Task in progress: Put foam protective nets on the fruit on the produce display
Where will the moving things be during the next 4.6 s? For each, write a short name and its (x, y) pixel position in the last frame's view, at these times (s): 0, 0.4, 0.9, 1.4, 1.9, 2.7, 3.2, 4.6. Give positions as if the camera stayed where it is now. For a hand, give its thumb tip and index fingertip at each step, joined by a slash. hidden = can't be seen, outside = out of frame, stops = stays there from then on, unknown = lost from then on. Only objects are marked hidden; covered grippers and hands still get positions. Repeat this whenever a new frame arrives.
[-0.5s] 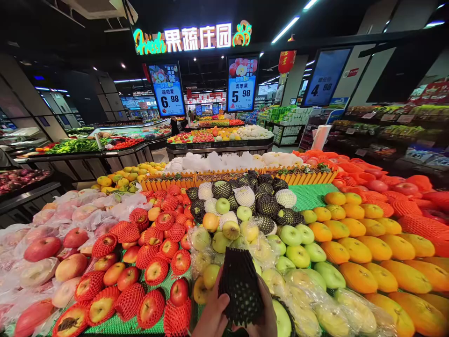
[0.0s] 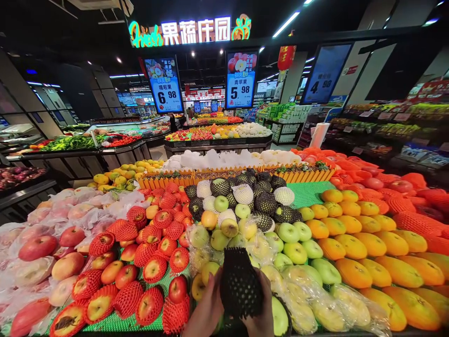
green apple in black foam net: (241, 284) (232, 282) (234, 292) (231, 304) (240, 304) (250, 291) (232, 289) (226, 287)
left hand: (215, 277)/(229, 268) (220, 281)/(222, 267) (213, 288)/(223, 274) (211, 282)/(227, 274) (221, 286)/(238, 284) (234, 292)/(234, 269) (213, 273)/(219, 269) (213, 280)/(215, 268)
right hand: (236, 298)/(251, 273) (236, 300)/(241, 270) (245, 301)/(250, 275) (247, 321)/(235, 308) (257, 302)/(242, 291) (264, 294)/(261, 267) unknown

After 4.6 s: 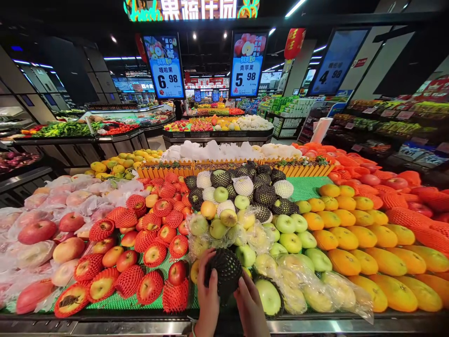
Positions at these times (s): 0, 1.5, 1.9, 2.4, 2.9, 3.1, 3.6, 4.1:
green apple in black foam net: (224, 271) (238, 270) (243, 271) (245, 280) (245, 286) (242, 285) (243, 281) (242, 279)
left hand: (213, 265)/(214, 255) (240, 280)/(225, 245) (245, 288)/(227, 252) (233, 294)/(241, 266) (236, 287)/(228, 290) (232, 280)/(232, 280) (236, 257)/(233, 267) (221, 254)/(227, 249)
right hand: (240, 278)/(234, 266) (242, 295)/(239, 253) (250, 293)/(244, 269) (260, 289)/(247, 285) (262, 284)/(245, 281) (257, 281)/(243, 277) (249, 287)/(249, 259) (251, 288)/(249, 262)

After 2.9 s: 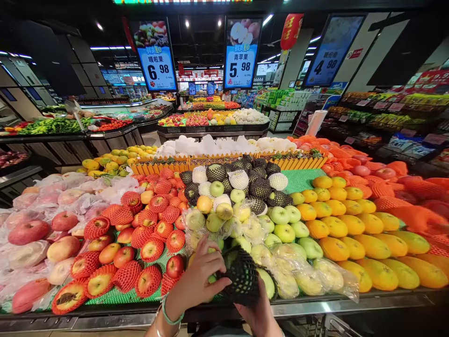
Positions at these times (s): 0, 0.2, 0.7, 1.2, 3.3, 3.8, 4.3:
green apple in black foam net: (239, 276) (236, 275) (238, 272) (237, 269) (231, 274) (226, 267) (231, 272)
left hand: (231, 278)/(223, 281) (226, 271)/(227, 271) (231, 249)/(228, 259) (216, 247)/(222, 242) unknown
right hand: (256, 274)/(240, 271) (251, 271)/(238, 268) (243, 277)/(244, 251) (246, 277)/(244, 253) (226, 280)/(224, 252) (226, 283)/(245, 244) (239, 272)/(245, 250)

